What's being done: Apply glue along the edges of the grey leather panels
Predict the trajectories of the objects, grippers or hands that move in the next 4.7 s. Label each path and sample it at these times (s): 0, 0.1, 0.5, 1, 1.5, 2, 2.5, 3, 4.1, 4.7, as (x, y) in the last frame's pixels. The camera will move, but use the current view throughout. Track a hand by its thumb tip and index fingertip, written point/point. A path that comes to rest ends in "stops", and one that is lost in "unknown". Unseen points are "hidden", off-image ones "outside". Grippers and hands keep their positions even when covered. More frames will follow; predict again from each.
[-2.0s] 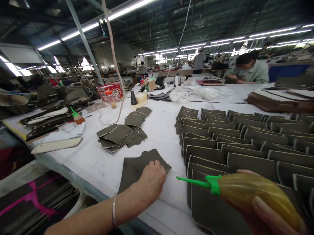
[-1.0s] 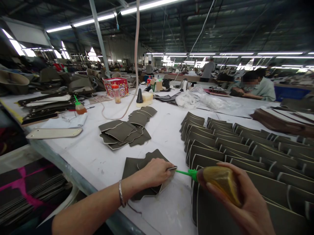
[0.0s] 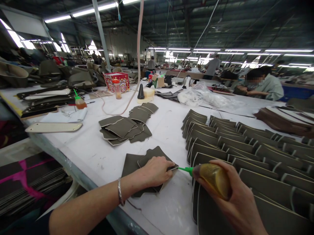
amber glue bottle with green nozzle: (211, 178) (210, 181) (210, 183) (210, 184) (203, 195) (207, 193) (209, 193) (205, 194) (207, 195) (216, 190)
right hand: (203, 179)/(209, 166) (202, 180)/(208, 166) (203, 180)/(208, 167) (203, 183)/(207, 171) (200, 191)/(203, 177) (199, 193)/(205, 178) (201, 196)/(207, 178) (199, 194)/(203, 176) (202, 194)/(204, 178) (215, 187)/(214, 176)

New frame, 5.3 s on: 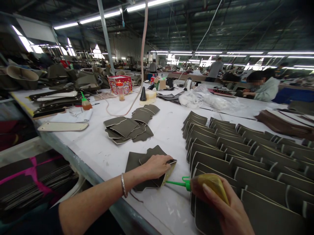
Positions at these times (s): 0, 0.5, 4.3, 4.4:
amber glue bottle with green nozzle: (209, 187) (206, 187) hidden (249, 196)
grey leather panel: (157, 164) (157, 164) (177, 115) (177, 115)
grey leather panel: (135, 164) (135, 164) (159, 178) (156, 174)
left hand: (169, 165)/(175, 161) (168, 165)/(175, 161) (140, 175)/(150, 186) (144, 171)/(153, 179)

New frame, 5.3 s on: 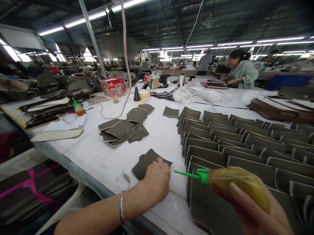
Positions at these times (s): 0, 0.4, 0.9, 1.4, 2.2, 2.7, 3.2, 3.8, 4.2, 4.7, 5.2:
amber glue bottle with green nozzle: (234, 185) (212, 181) (196, 176) (199, 176) (199, 180) (192, 194) (195, 189) (199, 182) (201, 181) (200, 187) (202, 188)
left hand: (161, 178)/(163, 171) (161, 171)/(167, 170) (161, 173)/(166, 170) (161, 174)/(167, 168) stops
right hand: (232, 184)/(230, 170) (206, 182)/(213, 166) (188, 178)/(194, 162) (190, 176)/(197, 162) (192, 182)/(198, 169) (188, 189)/(193, 176) (188, 190)/(195, 176) (192, 182)/(197, 167) (194, 180)/(200, 166) (193, 185)/(200, 173) (196, 186)/(203, 175)

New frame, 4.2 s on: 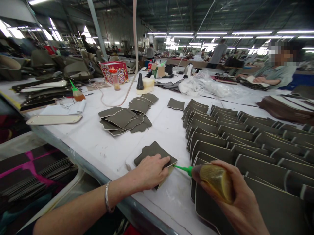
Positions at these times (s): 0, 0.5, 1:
amber glue bottle with green nozzle: (212, 180) (210, 186) (213, 187)
right hand: (204, 178)/(211, 163) (204, 184)/(210, 171) (208, 185)/(213, 172)

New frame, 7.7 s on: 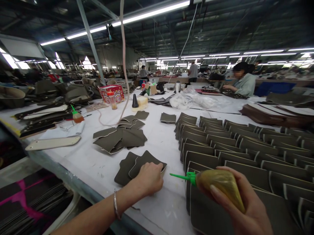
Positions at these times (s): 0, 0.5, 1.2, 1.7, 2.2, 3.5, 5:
amber glue bottle with green nozzle: (217, 185) (194, 176) (189, 174) (190, 177) (190, 178) (188, 184) (191, 177)
left hand: (158, 177)/(160, 174) (156, 175)/(165, 168) stops
right hand: (211, 184)/(216, 171) (188, 176)/(195, 162) (184, 177)/(188, 162) (184, 178)/(189, 165) (185, 180)/(190, 168) (183, 187)/(188, 173) (187, 177)/(191, 164)

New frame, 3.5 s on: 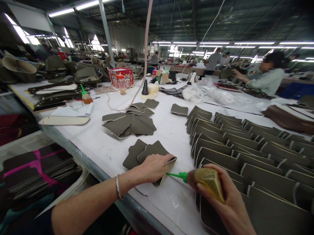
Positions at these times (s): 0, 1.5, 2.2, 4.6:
amber glue bottle with green nozzle: (205, 181) (208, 175) (211, 178) hidden
grey leather panel: (156, 159) (157, 156) (159, 160) (186, 106)
grey leather panel: (134, 155) (134, 155) (134, 155) (142, 158)
left hand: (165, 164)/(174, 157) (167, 165)/(175, 159) (167, 161)/(174, 157) (153, 173)/(151, 157)
right hand: (199, 185)/(204, 170) (203, 174)/(209, 161) (211, 176)/(211, 165) unknown

